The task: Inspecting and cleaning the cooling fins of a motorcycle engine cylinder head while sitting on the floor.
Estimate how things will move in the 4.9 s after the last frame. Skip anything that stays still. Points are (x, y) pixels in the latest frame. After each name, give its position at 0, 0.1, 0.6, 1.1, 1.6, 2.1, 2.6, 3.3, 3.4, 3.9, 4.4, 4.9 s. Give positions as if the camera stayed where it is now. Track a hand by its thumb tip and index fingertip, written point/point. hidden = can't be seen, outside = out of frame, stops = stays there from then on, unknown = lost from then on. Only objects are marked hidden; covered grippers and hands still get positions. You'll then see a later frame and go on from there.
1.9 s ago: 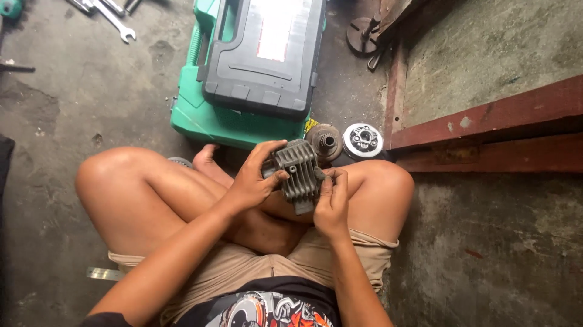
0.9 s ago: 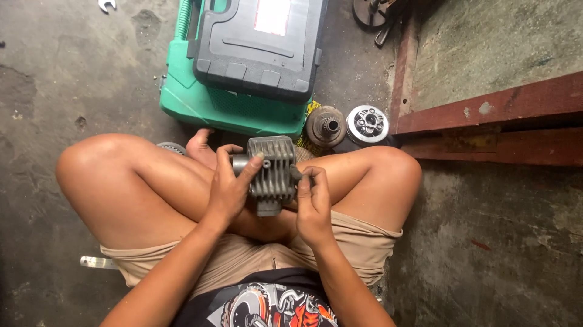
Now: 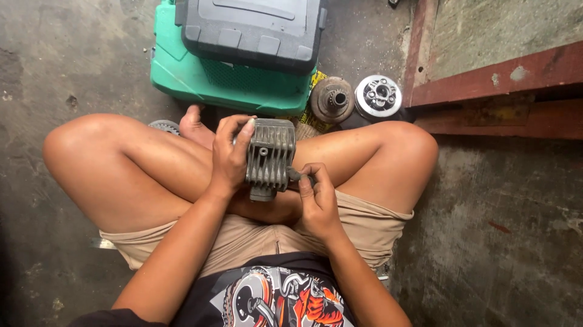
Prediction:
small dark piece of sandpaper: (296, 174) (297, 173) (301, 172) (315, 173) (315, 160) (314, 156) (290, 144) hidden hidden hidden (281, 143) (283, 142)
left hand: (251, 123)/(256, 119) (251, 126)/(257, 117) (265, 136)/(264, 116) (262, 145)/(269, 127) (261, 138)/(270, 125) (256, 129)/(268, 122) (259, 130)/(268, 123) (255, 125)/(266, 122) (254, 123)/(265, 120) (253, 123)/(266, 122) (249, 120)/(264, 121) (247, 120)/(264, 120)
right hand: (300, 177)/(295, 177) (301, 175)/(296, 175) (304, 171)/(299, 170) (319, 174)/(308, 167) (318, 159)/(308, 153) (306, 157)/(305, 148) (297, 140)/(288, 148) (283, 148)/(288, 147) (286, 140)/(289, 140) (287, 135)/(287, 132) (285, 148)/(283, 146) (282, 149)/(281, 144)

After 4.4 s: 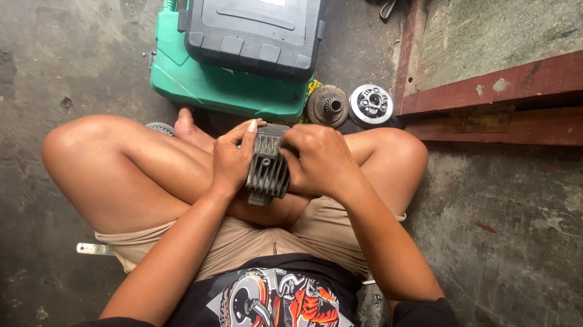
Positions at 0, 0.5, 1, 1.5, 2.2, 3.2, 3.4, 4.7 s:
finned metal engine cylinder: (269, 163) (268, 162) (268, 163) (271, 162) (268, 160) (278, 157) (281, 157) (275, 151)
small dark piece of sandpaper: (285, 147) (287, 146) (288, 140) (287, 129) (292, 129) (298, 129) (301, 129) (296, 112)
left hand: (253, 125)/(267, 126) (251, 125)/(267, 125) (251, 124)/(266, 126) (253, 125)/(265, 124) (248, 121)/(261, 124) (256, 122)/(266, 119) (260, 121)/(269, 117) (255, 118)/(263, 113)
right hand: (288, 152)/(286, 150) (286, 153)/(285, 148) (288, 146)/(287, 142) (288, 132)/(286, 129) (291, 130)/(289, 125) (299, 136)/(297, 131) (299, 135)/(296, 132) (295, 112)/(296, 110)

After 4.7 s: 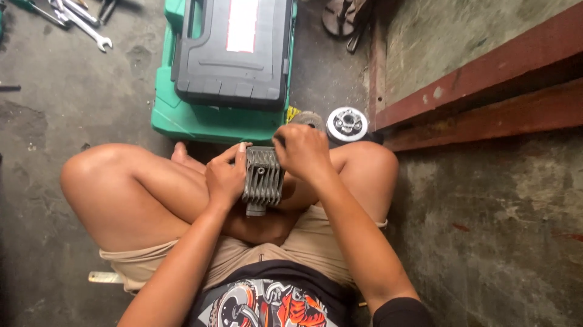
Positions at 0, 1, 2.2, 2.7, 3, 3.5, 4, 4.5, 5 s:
small dark piece of sandpaper: (278, 142) (278, 163) (281, 160) (282, 159) (284, 154) (284, 153) (296, 156) (295, 175) (296, 176)
left hand: (241, 150)/(249, 146) (238, 152)/(252, 150) (239, 152)/(251, 149) (239, 150)/(251, 149) (243, 152)/(253, 150) (241, 152)/(251, 150) (237, 149)/(248, 147) (245, 150)/(254, 147) (249, 172)/(239, 159)
right hand: (276, 142)/(278, 139) (275, 167)/(276, 164) (276, 163)/(276, 161) (277, 163)/(276, 162) (280, 157)/(278, 155) (280, 156)/(279, 153) (292, 156)/(287, 154) (298, 172)/(288, 175) (298, 173)/(292, 175)

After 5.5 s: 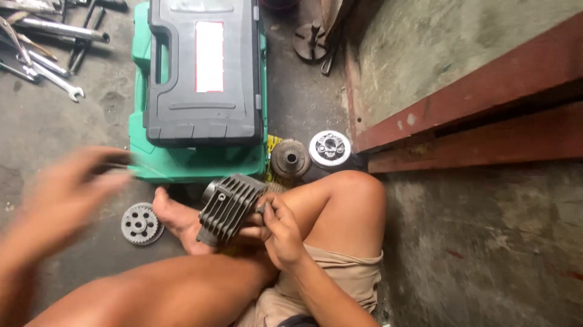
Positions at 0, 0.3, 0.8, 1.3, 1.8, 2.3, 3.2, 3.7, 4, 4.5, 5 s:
finned metal engine cylinder: (230, 208) (239, 204) (244, 193) (240, 187) (242, 190) stops
small dark piece of sandpaper: (262, 210) (276, 209) (267, 219) (267, 198) (271, 207) (288, 186) hidden hidden hidden (291, 176) (275, 205)
left hand: (114, 180)/(121, 159) (221, 191)/(223, 176) (238, 179)/(244, 171) (237, 182)/(234, 164) (240, 187)/(236, 168) (243, 189)/(238, 170) (248, 188)/(240, 171) (249, 188)/(240, 171) (248, 187)/(239, 171) (246, 180)/(237, 168) (242, 176)/(235, 169)
right hand: (265, 207)/(260, 206) (278, 208)/(272, 208) (272, 216)/(265, 217) (271, 192)/(264, 197) (273, 201)/(266, 206) (282, 189)/(278, 186) (263, 180)/(258, 185) (266, 178)/(261, 181) (267, 184)/(261, 184) (292, 172)/(284, 174) (277, 199)/(258, 194)

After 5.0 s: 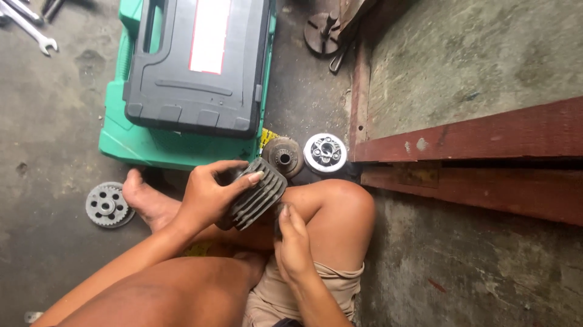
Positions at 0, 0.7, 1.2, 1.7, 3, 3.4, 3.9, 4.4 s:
finned metal engine cylinder: (254, 193) (259, 181) (158, 115) (221, 72) (287, 139) (280, 147) (279, 137) (250, 146)
small dark piece of sandpaper: (281, 213) (295, 186) (204, 114) (260, 78) (318, 147) (310, 152) (305, 146) (285, 155)
left hand: (253, 180)/(246, 169) (142, 191)/(140, 184) unknown
right hand: (285, 208)/(265, 199) (307, 184)/(294, 186) (215, 96)/(203, 111) (265, 71)/(257, 69) (329, 140)/(318, 144) (316, 148)/(308, 144) (315, 137)/(307, 141) (302, 143)/(290, 149)

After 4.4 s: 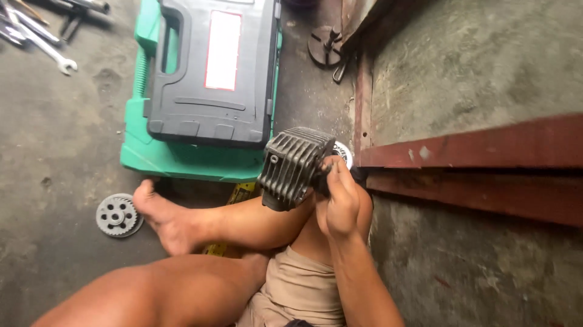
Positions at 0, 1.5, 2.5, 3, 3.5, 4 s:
finned metal engine cylinder: (293, 167) (317, 203) (313, 199) (295, 217) (273, 227) (283, 236)
small dark piece of sandpaper: (322, 175) (347, 200) (341, 195) (324, 205) (301, 213) (307, 220)
left hand: (171, 284)/(112, 272) (294, 266)/(282, 275) (86, 56)/(0, 61) outside (219, 178)/(197, 156) (277, 239)/(270, 212)
right hand: (337, 165)/(327, 170) (356, 197)/(349, 182) (348, 192)/(339, 188) (331, 198)/(321, 199) (308, 207)/(298, 199) (312, 210)/(303, 207)

